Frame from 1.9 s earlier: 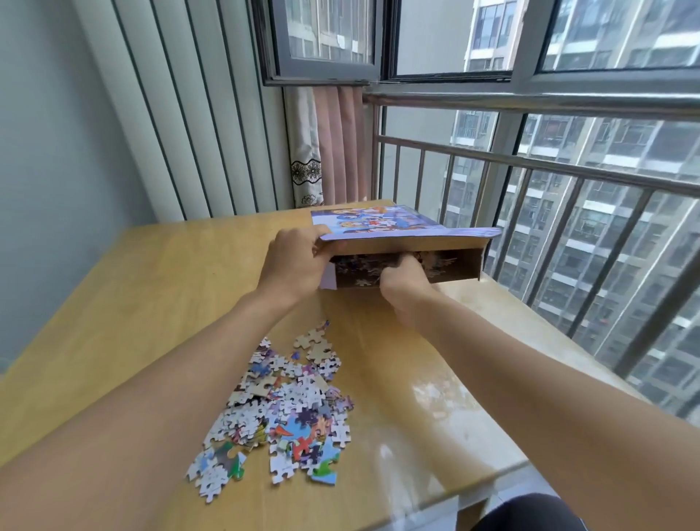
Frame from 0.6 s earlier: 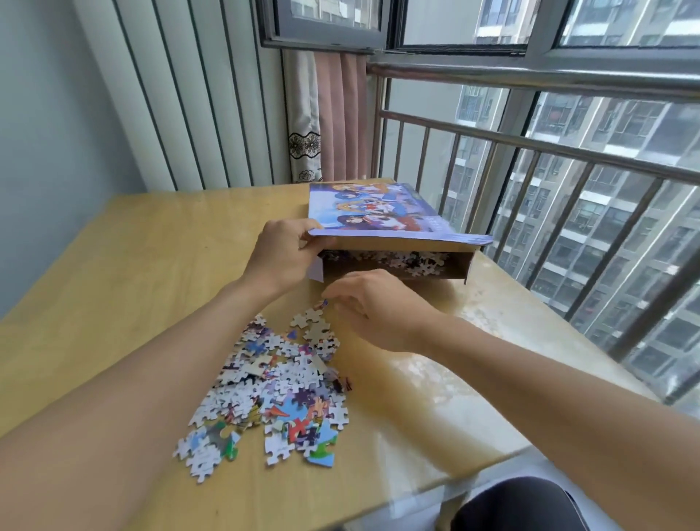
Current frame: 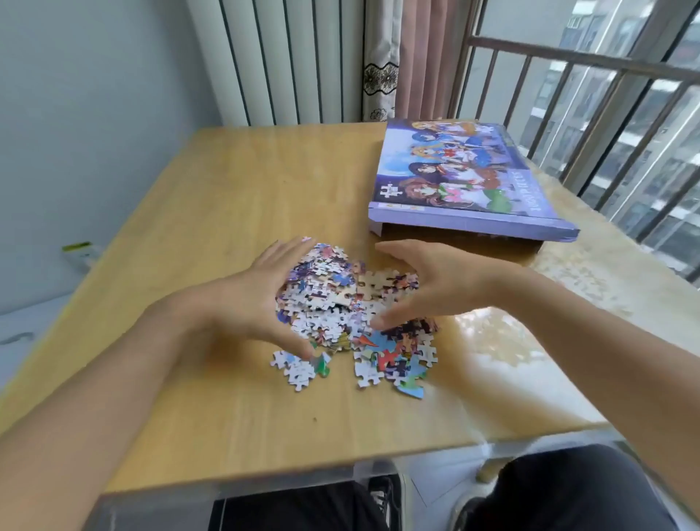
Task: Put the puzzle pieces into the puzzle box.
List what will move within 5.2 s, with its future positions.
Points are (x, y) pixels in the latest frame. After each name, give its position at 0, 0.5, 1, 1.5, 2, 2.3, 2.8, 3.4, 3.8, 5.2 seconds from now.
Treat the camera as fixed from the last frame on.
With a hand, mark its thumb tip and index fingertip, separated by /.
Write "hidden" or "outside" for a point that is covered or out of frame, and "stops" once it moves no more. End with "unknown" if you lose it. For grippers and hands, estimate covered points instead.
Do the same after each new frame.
purple cardboard puzzle box: (454, 177) (454, 177) (454, 177) (454, 177) (454, 177) (454, 177) (488, 158) (487, 154) (495, 149) (493, 145)
bunch of jigsaw puzzle pieces: (348, 315) (367, 285) (339, 281) (350, 274) (380, 270) (440, 264) (504, 204) (367, 289) stops
left hand: (317, 357)/(321, 239) (375, 312)/(356, 243) (354, 315)/(328, 258) (367, 282)/(351, 223) (390, 282)/(369, 193) (382, 236)/(388, 173) (413, 159)/(409, 163) (434, 140)/(423, 154) (444, 131)/(425, 143) (430, 122)/(428, 129)
right hand: (371, 325)/(376, 242) (378, 324)/(392, 249) (348, 306)/(375, 266) (338, 262)/(343, 266) (385, 267)/(380, 266) (421, 259)/(426, 253) (511, 168)/(484, 176) (491, 183)/(483, 175) (511, 177)/(519, 163) (485, 200)/(518, 221)

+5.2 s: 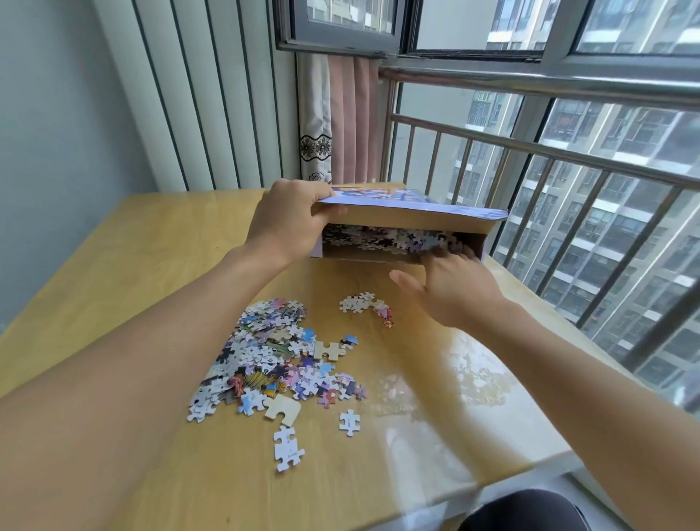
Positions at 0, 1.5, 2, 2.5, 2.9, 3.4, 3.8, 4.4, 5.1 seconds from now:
purple cardboard puzzle box: (398, 219) (372, 229) (365, 236) (365, 236) (365, 236) (365, 236) (365, 236) (373, 232) (377, 212)
bunch of jigsaw puzzle pieces: (279, 361) (279, 361) (263, 364) (264, 359) (256, 355) (265, 327) (277, 330) (365, 318) (370, 248)
left hand: (340, 202)/(340, 207) (301, 248)/(304, 256) (283, 281)/(277, 259) (295, 397)/(270, 304) (301, 365)/(275, 305) (237, 286)/(264, 262) (230, 263)/(259, 249) (312, 259)/(324, 249) (326, 206)/(326, 200)
right hand: (395, 267)/(429, 281) (358, 326)/(369, 312) (295, 339)/(312, 304) (258, 348)/(292, 342) (246, 328)/(262, 325) (248, 290)/(266, 304) (247, 334)/(266, 310) (345, 312)/(349, 313) (406, 221)/(377, 219)

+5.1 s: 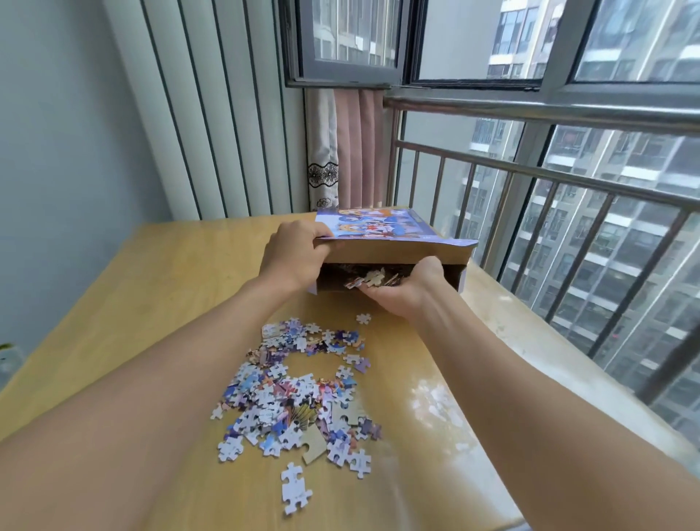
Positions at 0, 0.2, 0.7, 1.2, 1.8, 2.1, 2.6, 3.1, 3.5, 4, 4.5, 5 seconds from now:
purple cardboard puzzle box: (383, 243) (386, 240) (391, 240) (385, 245) (368, 258) stops
bunch of jigsaw puzzle pieces: (376, 279) (373, 269) (302, 395) (302, 395) (291, 394) (290, 392) (288, 405) (310, 378) (297, 385) (301, 383) (294, 379) (295, 376)
left hand: (333, 238)/(333, 232) (336, 233)/(337, 230) (346, 227)/(343, 229) (345, 240)/(342, 236) (299, 290)/(283, 259) (269, 331)/(273, 310) (284, 354)/(289, 329) (321, 421)/(291, 338) (312, 447)/(260, 350) (322, 411)/(289, 355) (309, 411)/(275, 342) (290, 349)/(276, 341)
right hand: (411, 251)/(383, 250) (436, 234)/(390, 224) (402, 298)/(382, 285) (379, 311)/(369, 312) (315, 366)/(316, 329) (275, 359)/(296, 319) (268, 388)/(273, 341) (315, 431)/(326, 337) (304, 403)/(355, 389) (266, 387)/(302, 377) (294, 460)/(298, 351) (293, 412)/(298, 359)

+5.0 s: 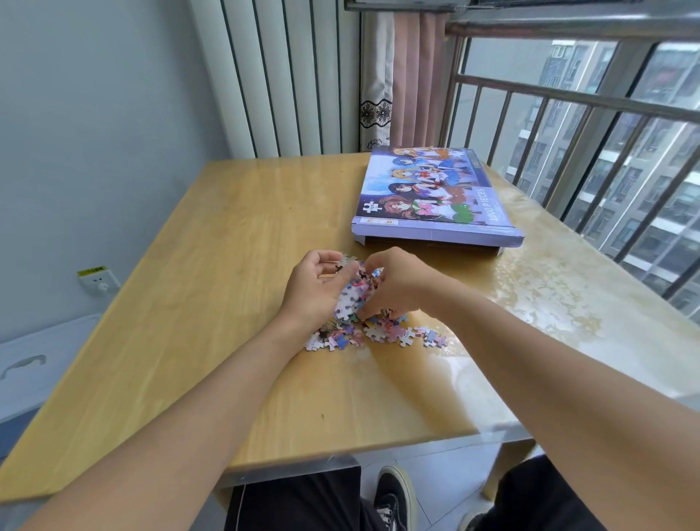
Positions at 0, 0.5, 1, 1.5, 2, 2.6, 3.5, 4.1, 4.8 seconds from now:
purple cardboard puzzle box: (430, 194) (430, 194) (430, 194) (430, 194) (436, 189) (453, 167) (463, 166) (465, 167) (459, 173)
bunch of jigsaw puzzle pieces: (357, 293) (366, 291) (364, 283) (376, 283) (435, 273) (459, 200) (362, 314) stops
left hand: (358, 264)/(343, 258) (329, 231)/(350, 242) (318, 212)/(357, 227) (332, 211)/(362, 218) (372, 210)/(380, 215) (409, 142)/(399, 149) (413, 138)/(405, 148) (414, 141)/(406, 149) (408, 151)/(400, 157)
right hand: (360, 317)/(362, 276) (362, 287)/(362, 279) (350, 288)/(355, 275) (359, 275)/(360, 272) (419, 272)/(427, 266) (448, 186)/(452, 187) (482, 216)/(460, 198) (471, 223)/(468, 192) (466, 274)/(484, 256)

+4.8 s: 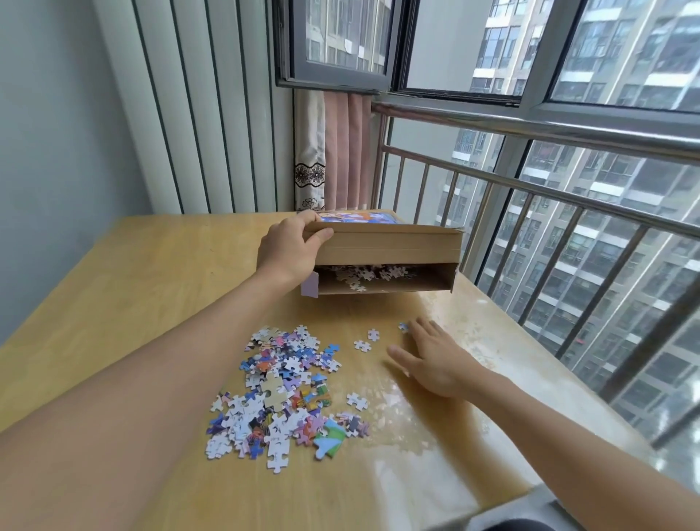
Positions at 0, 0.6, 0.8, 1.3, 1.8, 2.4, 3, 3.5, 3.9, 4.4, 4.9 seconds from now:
purple cardboard puzzle box: (377, 250) (349, 265) (348, 265) (348, 265) (352, 261) (364, 250) (367, 249) (369, 250) (360, 249) (355, 253) (348, 260)
bunch of jigsaw puzzle pieces: (282, 396) (279, 393) (276, 388) (285, 378) (344, 350) (375, 291) (291, 404) stops
left hand: (329, 227)/(322, 232) (296, 302)/(273, 280) (270, 339)/(254, 322) (270, 354)/(284, 337) (285, 280)/(295, 278) (307, 238)/(299, 237) (315, 238)/(307, 236) (315, 236)/(307, 233) (306, 233)/(299, 231) (303, 250)/(294, 248) (289, 298)/(267, 279)
right hand: (391, 347)/(408, 324) (280, 400)/(305, 340) (265, 419)/(294, 331) (271, 409)/(283, 339) (331, 348)/(337, 348) (410, 263)/(381, 260) (399, 301)/(384, 283) (362, 314)/(377, 285) (340, 325)/(349, 287) (363, 345)/(383, 317) (331, 348)/(349, 325)

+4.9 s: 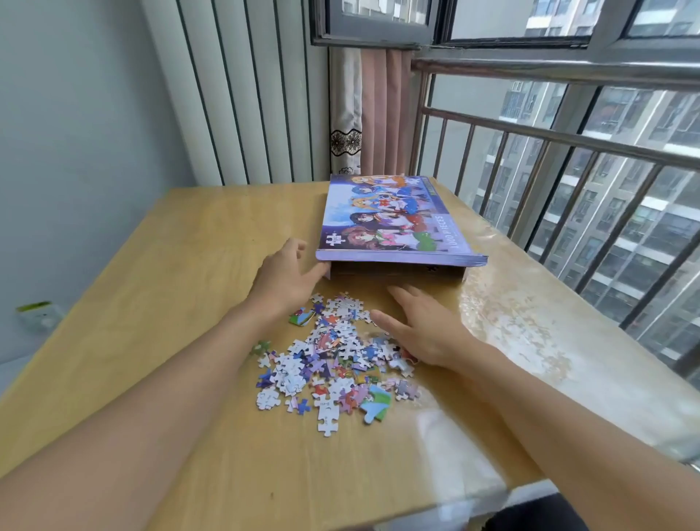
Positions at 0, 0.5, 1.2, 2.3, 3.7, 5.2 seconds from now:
purple cardboard puzzle box: (387, 219) (387, 219) (387, 219) (387, 219) (387, 219) (409, 204)
bunch of jigsaw puzzle pieces: (334, 359) (344, 364) (348, 378) (344, 361) (380, 313) (396, 230)
left hand: (330, 262)/(307, 244) (326, 316)/(339, 295) (355, 425)/(331, 314) (354, 400)/(334, 348) (354, 306)/(370, 254) (357, 190)/(358, 195)
right hand: (373, 311)/(390, 291) (337, 314)/(336, 297) (334, 347)/(323, 312) (356, 402)/(349, 328) (364, 286)/(354, 294) (413, 210)/(412, 202)

